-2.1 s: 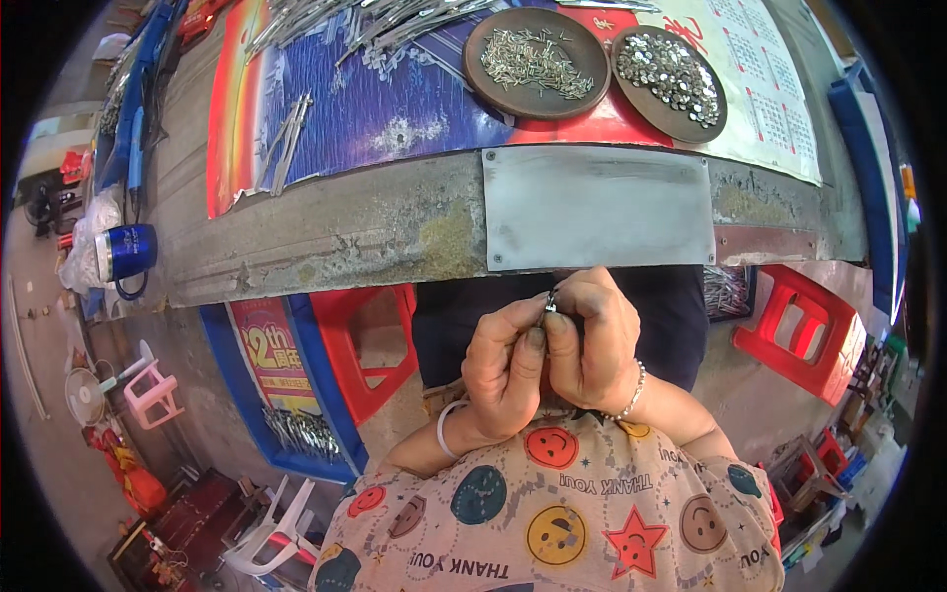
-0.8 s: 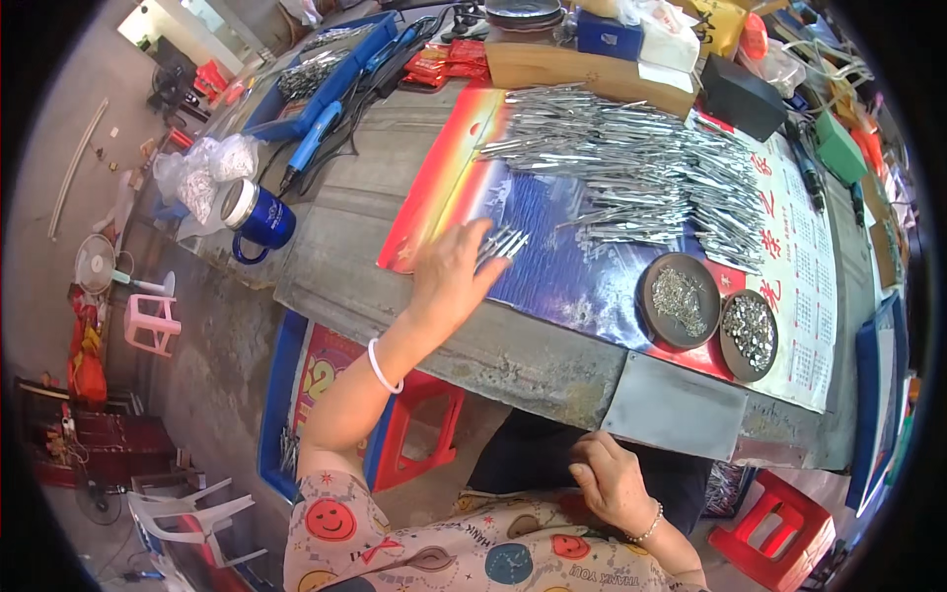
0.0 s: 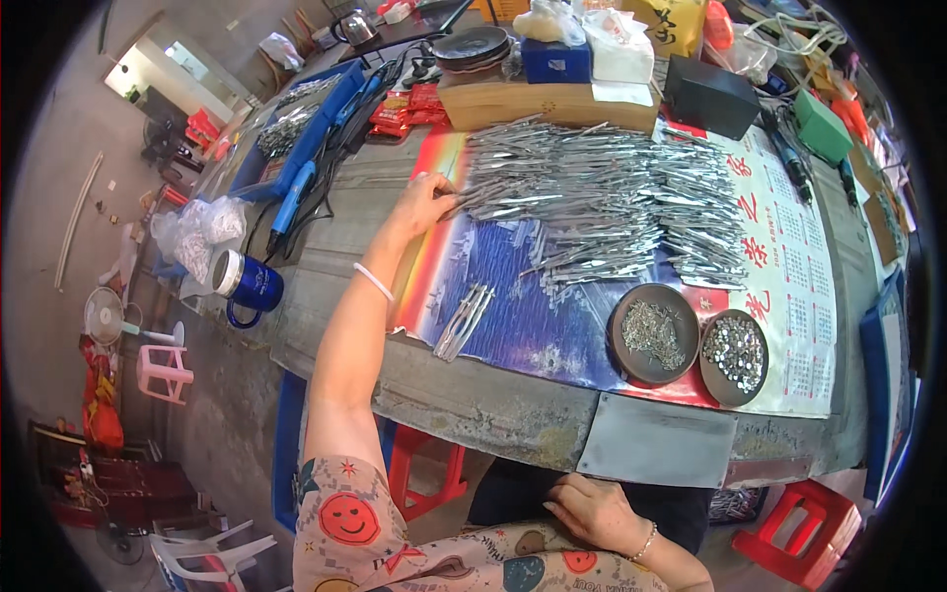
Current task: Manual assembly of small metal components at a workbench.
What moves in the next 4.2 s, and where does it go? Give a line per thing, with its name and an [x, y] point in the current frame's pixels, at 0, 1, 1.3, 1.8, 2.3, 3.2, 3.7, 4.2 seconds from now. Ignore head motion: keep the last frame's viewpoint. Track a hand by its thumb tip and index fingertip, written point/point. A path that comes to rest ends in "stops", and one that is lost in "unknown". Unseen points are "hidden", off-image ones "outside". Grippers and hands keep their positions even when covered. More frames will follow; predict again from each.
slim metal tweezer-like tool: hidden hidden [467, 176] [457, 213] [611, 499] [582, 493] [622, 505] [624, 506]
left hand: [454, 198]/[450, 199] [464, 177]/[470, 157] [454, 175]/[468, 152] [451, 241]/[450, 207] [580, 513]/[602, 481] [574, 504]/[586, 488] [608, 514]/[626, 497] [614, 515]/[623, 502]
right hand: [549, 508]/[559, 499] [547, 515]/[559, 504] [552, 513]/[558, 501] [558, 532]/[562, 512] [602, 514]/[613, 503] [666, 327]/[676, 319] [682, 323]/[684, 316] [688, 320]/[692, 320]

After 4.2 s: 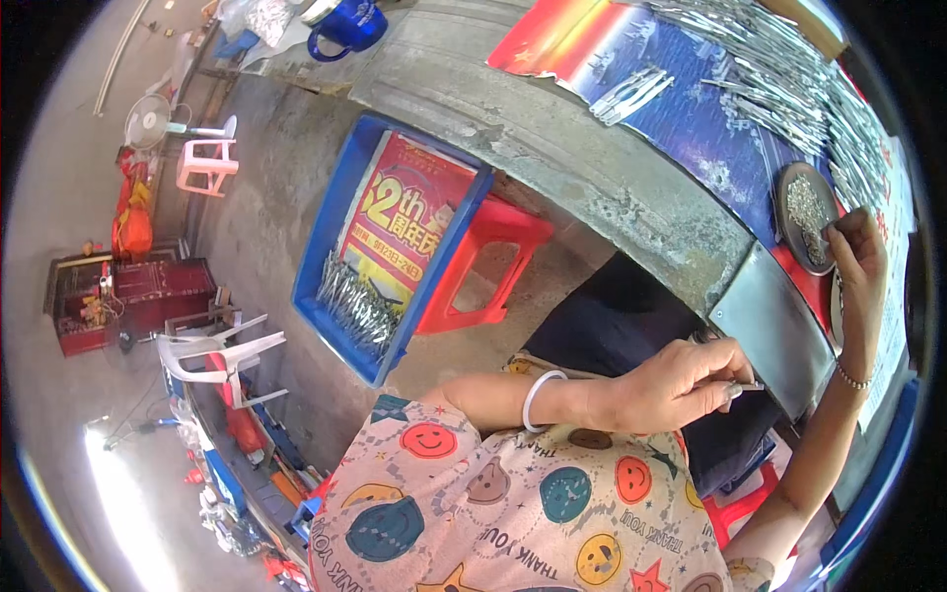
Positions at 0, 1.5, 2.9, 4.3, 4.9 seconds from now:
slim metal tweezer-like tool: [743, 388] [733, 407] [745, 378] [770, 373] [765, 387]
left hand: [731, 393]/[741, 382] [706, 424]/[728, 414] [739, 373]/[750, 369] [755, 379]/[775, 364] [741, 399]/[771, 384]
right hand: [833, 230]/[836, 233] [741, 455]/[752, 439] [829, 341]/[841, 335] [761, 404]/[773, 403] [758, 402]/[775, 398]

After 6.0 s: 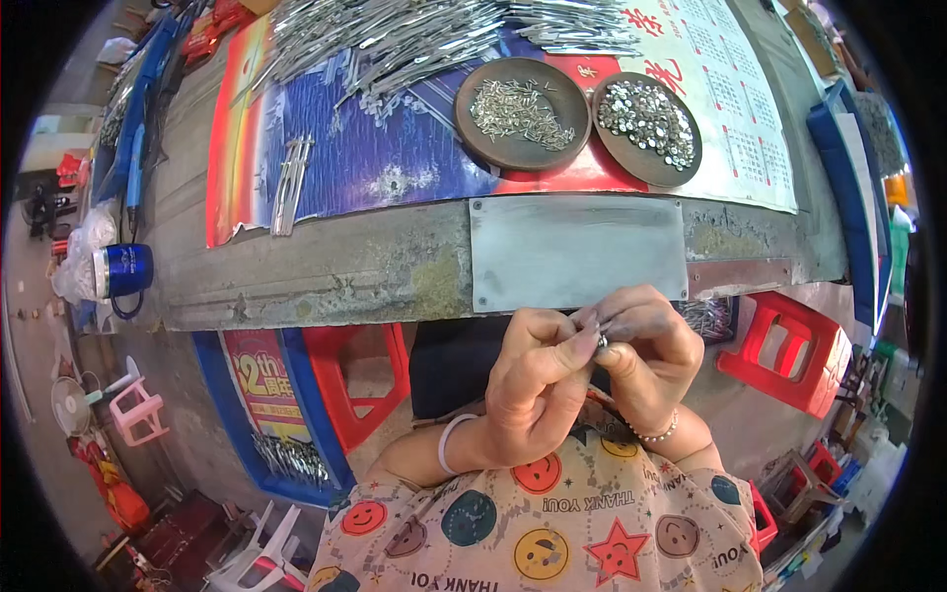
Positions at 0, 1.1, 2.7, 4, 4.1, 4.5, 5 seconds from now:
slim metal tweezer-like tool: [599, 340] [567, 346] [533, 236] [565, 312] [576, 321] [561, 312] [556, 308]
left hand: [588, 360]/[598, 334] [572, 382]/[572, 343] [555, 233]/[591, 219] [587, 340]/[608, 293] [585, 349]/[606, 305] [572, 350]/[574, 309] [570, 351]/[570, 315]
right hand: [589, 353]/[604, 330] [597, 301]/[671, 208] [525, 364]/[529, 348] [614, 361]/[622, 346] [617, 345]/[627, 331] [587, 329]/[603, 321] [588, 320]/[594, 326]

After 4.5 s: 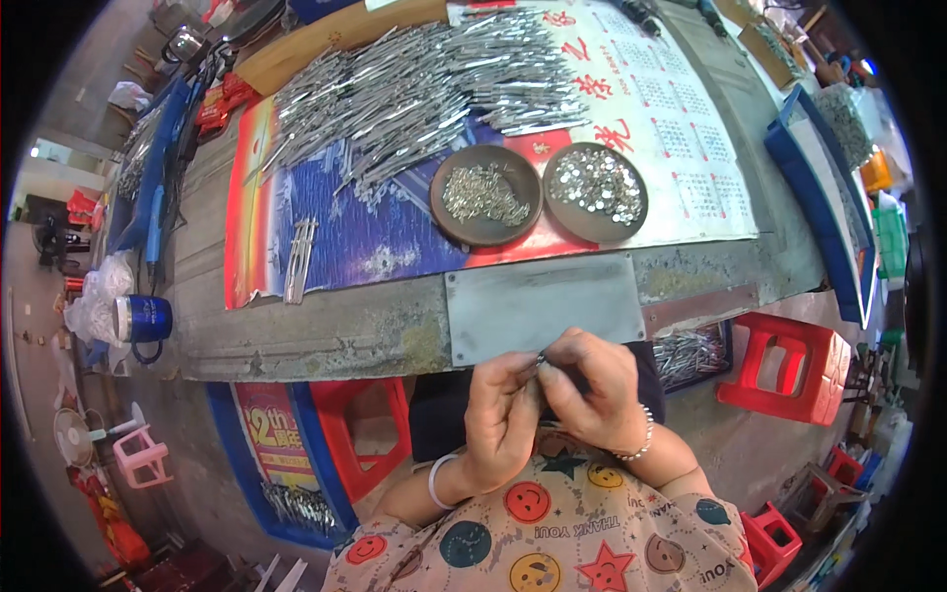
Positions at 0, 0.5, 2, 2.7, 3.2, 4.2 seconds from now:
slim metal tweezer-like tool: [537, 363] [537, 363] [540, 370] [533, 363] [524, 380] [305, 260]
slim metal tweezer-like tool: hidden hidden hidden hidden [240, 191] [271, 166]
left hand: [533, 391]/[529, 357] [534, 393]/[531, 363] [530, 397]/[524, 368] [522, 388]/[521, 349] [495, 394]/[500, 361] [264, 172]/[258, 171]
right hand: [542, 372]/[554, 364] [542, 364]/[552, 369] [536, 377]/[551, 365] [525, 379]/[536, 364] [543, 362]/[534, 371] [478, 394]/[482, 386]

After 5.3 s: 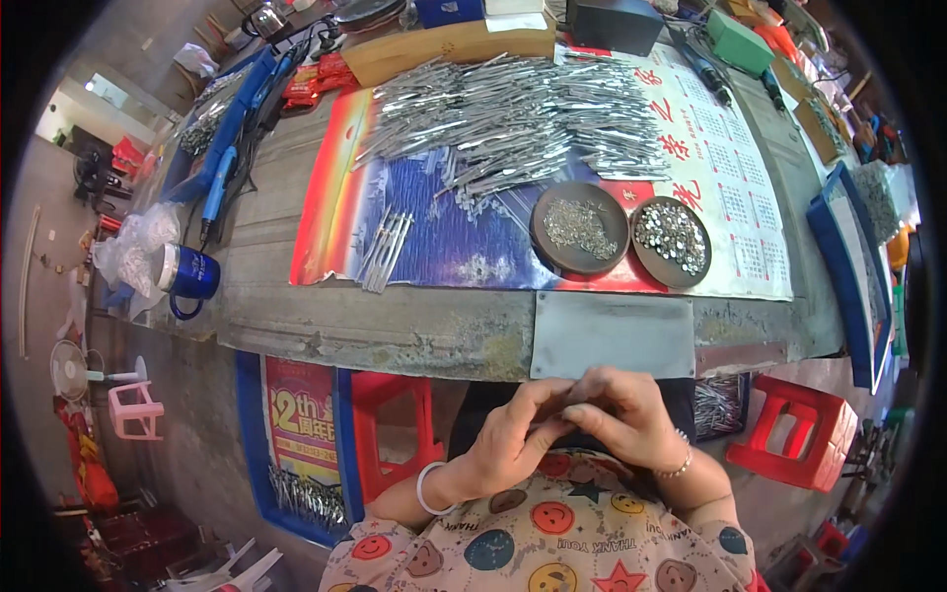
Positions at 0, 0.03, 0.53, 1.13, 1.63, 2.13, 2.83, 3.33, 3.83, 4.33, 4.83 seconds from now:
slim metal tweezer-like tool: [568, 406] [563, 412] [539, 422] [567, 423] [579, 421] [632, 422] [622, 413] [604, 396] [608, 396] [615, 395] [632, 389]
left hand: [564, 423]/[567, 389] [560, 421]/[564, 387] [536, 432]/[549, 408] [554, 435]/[570, 409] [560, 430]/[571, 405] [595, 433]/[603, 421] [596, 444]/[587, 431] [572, 422]/[591, 400] [583, 414]/[594, 398] [584, 414]/[597, 399] [596, 412]/[606, 397]
right hand: [575, 411]/[581, 405] [575, 407]/[581, 401] [592, 231]/[596, 221] [598, 209]/[600, 205] [611, 272]/[614, 270] [616, 410]/[614, 393] [603, 420]/[594, 410] [599, 449]/[596, 427] [670, 291]/[676, 269] [663, 296]/[675, 279] [668, 291]/[682, 275]

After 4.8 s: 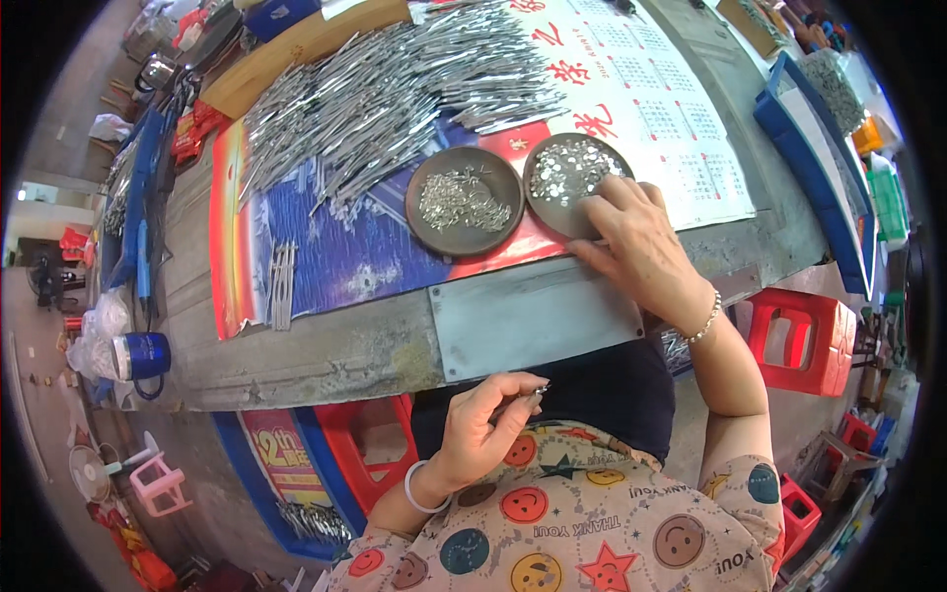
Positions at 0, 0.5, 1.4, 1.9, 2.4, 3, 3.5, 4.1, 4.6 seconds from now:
slim metal tweezer-like tool: [539, 391] [524, 395] [551, 384] [555, 393] [544, 390] [569, 405] [581, 406] [568, 412] [560, 406]
left hand: [529, 401]/[537, 383] [515, 402]/[523, 383] [539, 412]/[553, 378] [545, 422]/[555, 391] [536, 415]/[537, 385] [561, 422]/[562, 405] [572, 432]/[576, 416] [557, 438]/[558, 412] [554, 437]/[548, 414]
right hand: [586, 245]/[599, 223] [568, 279]/[586, 267] [554, 410]/[560, 400] [550, 409]/[564, 398] [545, 404]/[563, 392] [562, 411]/[573, 393] [562, 418]/[577, 406] [567, 393]/[624, 324] [565, 423]/[628, 337]

